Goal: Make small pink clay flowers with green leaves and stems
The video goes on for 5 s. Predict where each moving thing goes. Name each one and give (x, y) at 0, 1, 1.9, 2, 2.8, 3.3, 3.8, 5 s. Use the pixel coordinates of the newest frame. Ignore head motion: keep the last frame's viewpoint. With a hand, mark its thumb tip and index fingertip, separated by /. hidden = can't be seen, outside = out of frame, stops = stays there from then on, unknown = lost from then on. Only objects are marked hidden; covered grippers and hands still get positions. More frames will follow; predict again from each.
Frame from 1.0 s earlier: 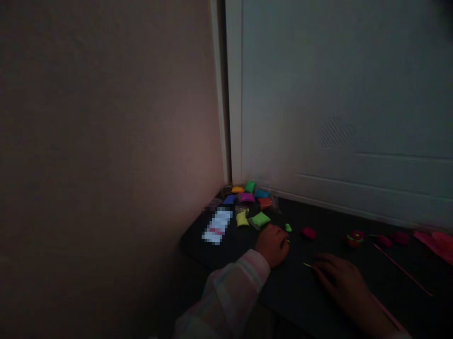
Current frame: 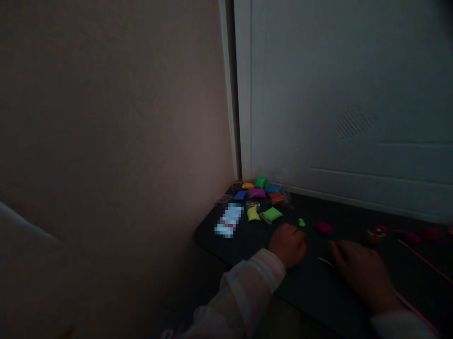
left hand: (304, 242)/(304, 240) (310, 234)/(312, 233) (298, 216)/(300, 216) (298, 216)/(300, 216) (300, 218)/(302, 217) (300, 218)/(303, 218) (300, 219)/(303, 218) (303, 220)/(306, 220)
right hand: (329, 246)/(333, 250) (328, 253)/(330, 257) (305, 237)/(313, 246) (304, 239)/(312, 248) (303, 238)/(310, 246) (301, 242)/(309, 251) (303, 239)/(310, 246) (332, 222)/(340, 233)

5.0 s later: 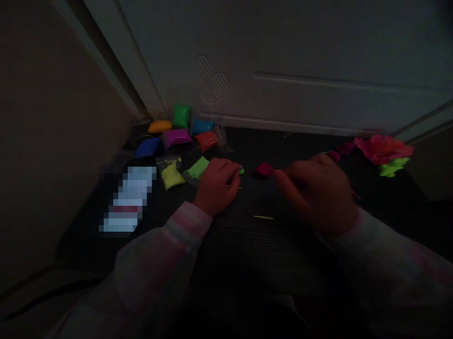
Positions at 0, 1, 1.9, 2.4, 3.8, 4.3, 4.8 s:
thin light-green clay strip: (264, 218) (270, 216) (280, 215) stops
pink plastic clay knife: hidden (327, 222) (281, 228) (288, 233) (286, 221) stops
left hand: (238, 173)/(242, 171) (266, 218)/(266, 218) (262, 215)/(272, 213) (268, 217)/(262, 219) (268, 208)/(255, 215) (271, 216)/(257, 215) (271, 218)/(258, 214)
right hand: (275, 175)/(281, 186) (330, 227)/(327, 226) (291, 247)/(277, 224) (295, 234)/(285, 228) (287, 219)/(296, 229) stops

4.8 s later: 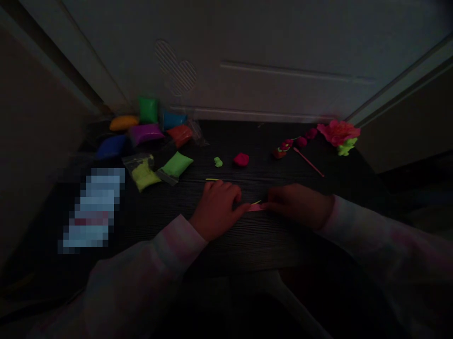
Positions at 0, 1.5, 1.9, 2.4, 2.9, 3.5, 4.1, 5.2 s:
thin light-green clay strip: (255, 203) (251, 209) (262, 216) (256, 214) (260, 212) (255, 213) (260, 212) (262, 214)
pink plastic clay knife: (266, 206) (270, 207) (281, 212) (273, 209) (275, 209) (273, 205) (278, 203) (270, 205)
right hand: (262, 206)/(272, 211) (268, 206)/(279, 212) (280, 210)/(286, 216) (272, 206)/(282, 209) (276, 209)/(281, 210) (271, 204)/(281, 206) (278, 202)/(284, 205) (270, 206)/(280, 207)

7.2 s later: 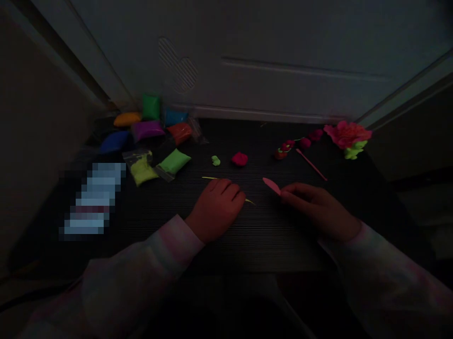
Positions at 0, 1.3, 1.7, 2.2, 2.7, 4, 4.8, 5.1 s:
thin light-green clay strip: (248, 201) (239, 203) stops
pink plastic clay knife: (281, 193) (276, 198) (272, 200) (269, 193) (263, 186) (251, 208) stops
left hand: (240, 200)/(240, 200) (230, 209)/(235, 203) (227, 218)/(238, 204) (227, 212)/(240, 205) (228, 203)/(237, 197) (240, 204)/(235, 193) (238, 197)/(234, 194) (242, 201)/(234, 194)
right hand: (280, 196)/(279, 200) (277, 200)/(274, 202) (273, 201)/(271, 204) (269, 194)/(268, 198) (263, 187)/(263, 187) (250, 208)/(260, 207) (249, 207)/(259, 206) (252, 210)/(262, 208)

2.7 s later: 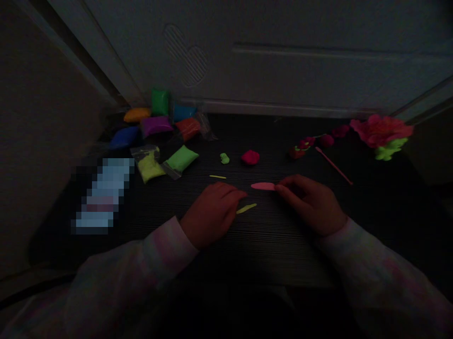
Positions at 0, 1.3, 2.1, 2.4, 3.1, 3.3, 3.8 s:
pink plastic clay knife: (276, 187) (262, 211) (261, 209) (264, 212) (261, 211) (261, 208) (266, 214)
left hand: (236, 205)/(247, 198) (249, 206)/(244, 194) (247, 199)/(243, 195) (251, 203)/(243, 195) stops
right hand: (276, 189)/(276, 188) (261, 211)/(271, 211) (259, 210)/(271, 209) (263, 214)/(273, 211) (261, 213)/(272, 211) (260, 209)/(272, 208) (266, 219)/(274, 213)

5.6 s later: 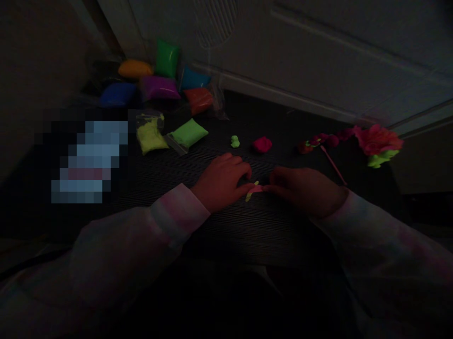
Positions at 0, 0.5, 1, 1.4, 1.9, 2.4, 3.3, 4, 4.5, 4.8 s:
thin light-green clay strip: (252, 191) (261, 189) (266, 177) (265, 181) (260, 190) (256, 190) (261, 190) (257, 188) stops
pink plastic clay knife: (269, 188) (276, 191) (278, 182) (287, 184) (285, 187) (277, 193) (289, 176) (284, 172) stops
left hand: (255, 188)/(248, 182) (261, 183)/(250, 182) (260, 187)/(254, 183) (256, 188)/(255, 186) (255, 191)/(252, 188) (248, 190)/(249, 191) (250, 196)/(257, 190) (250, 181)/(252, 177) (253, 186)/(256, 177) (257, 187)/(256, 185)
right hand: (263, 188)/(274, 190) (276, 191)/(280, 191) (279, 186)/(284, 185) (285, 184)/(287, 187) (285, 191)/(288, 192) (278, 196)/(284, 198) (288, 179)/(292, 181) (261, 194)/(257, 184) (259, 193)/(258, 193) (260, 190)/(259, 189)

